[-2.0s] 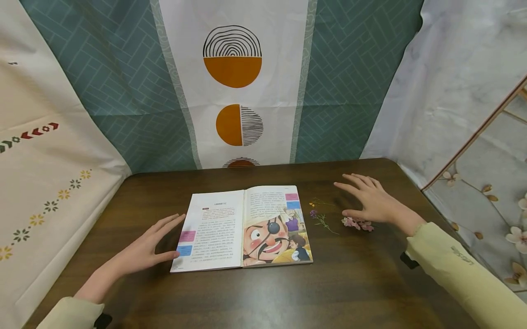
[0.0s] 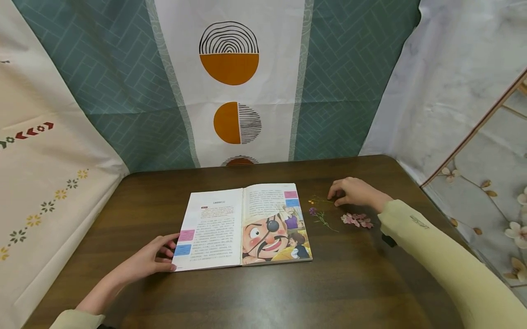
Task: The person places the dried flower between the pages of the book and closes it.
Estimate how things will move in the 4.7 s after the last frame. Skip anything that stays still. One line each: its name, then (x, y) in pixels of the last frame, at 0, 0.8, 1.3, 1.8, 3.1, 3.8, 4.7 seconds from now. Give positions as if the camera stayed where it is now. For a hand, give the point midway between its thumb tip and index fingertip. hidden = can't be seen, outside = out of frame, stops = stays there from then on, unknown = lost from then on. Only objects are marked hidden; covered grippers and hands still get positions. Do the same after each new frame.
yellow dried flower sprig: (316, 202) (321, 206) (319, 204) (314, 198) (268, 200) (252, 201) (255, 206)
right hand: (330, 203) (328, 200) (328, 199) (323, 192) (278, 191) (263, 192) (262, 197)

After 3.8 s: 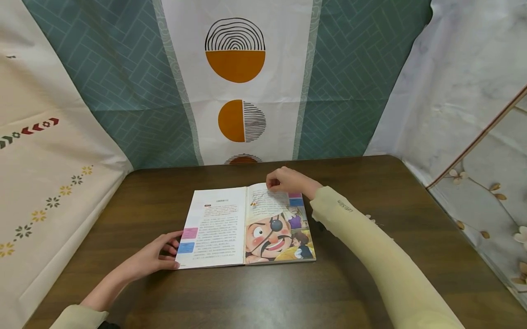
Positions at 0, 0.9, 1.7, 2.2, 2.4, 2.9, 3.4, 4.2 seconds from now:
yellow dried flower sprig: (256, 200) (258, 205) (258, 210) stops
right hand: (267, 191) (266, 196) (266, 202) (265, 202) (265, 202) (265, 202) (265, 203) (271, 202)

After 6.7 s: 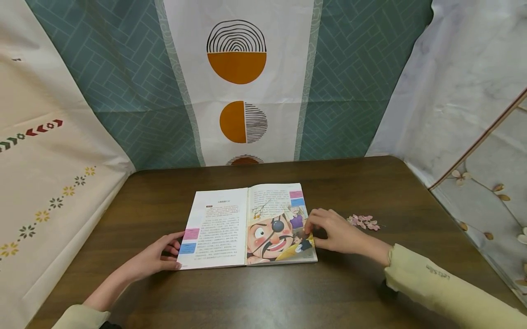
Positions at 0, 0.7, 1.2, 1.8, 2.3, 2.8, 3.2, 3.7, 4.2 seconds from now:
right hand: (307, 240) (304, 220) (297, 204) (281, 189) (271, 184) (259, 181) (245, 181) (240, 181) (233, 182)

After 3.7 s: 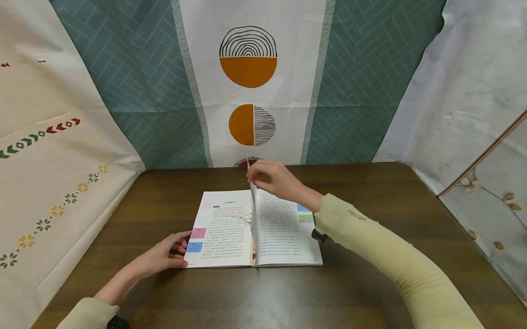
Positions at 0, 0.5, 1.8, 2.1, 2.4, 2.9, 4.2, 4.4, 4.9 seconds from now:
right hand: (248, 182) (241, 183) (204, 197) (199, 203) (196, 209) (196, 217) (197, 219) stops

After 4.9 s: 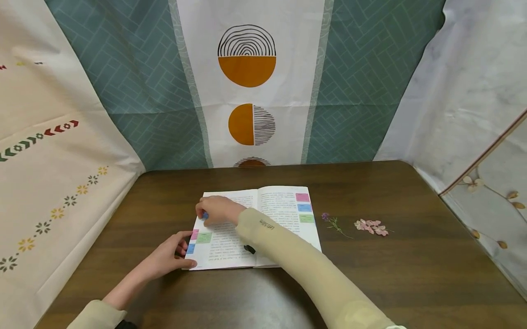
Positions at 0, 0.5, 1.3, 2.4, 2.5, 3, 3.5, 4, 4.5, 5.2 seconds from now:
right hand: (200, 222) (204, 218) (269, 192) (363, 207) (369, 209) (384, 222) (379, 231) (389, 230) stops

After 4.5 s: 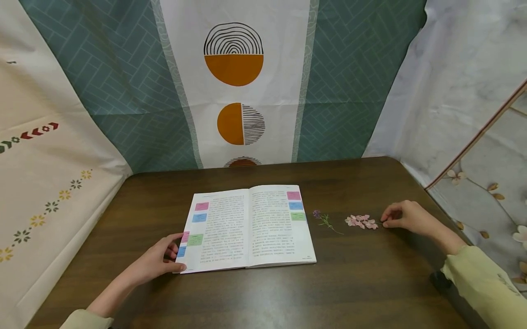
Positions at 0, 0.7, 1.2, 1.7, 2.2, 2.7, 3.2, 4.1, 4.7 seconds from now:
pink dried flower sprig: (361, 222) (363, 227) (362, 227) (363, 229) (359, 218) (354, 217) (349, 213) (323, 199) (293, 192)
right hand: (381, 224) (380, 223) (379, 223) (378, 222) (380, 220) (375, 217) (367, 213) (340, 196) (309, 185)

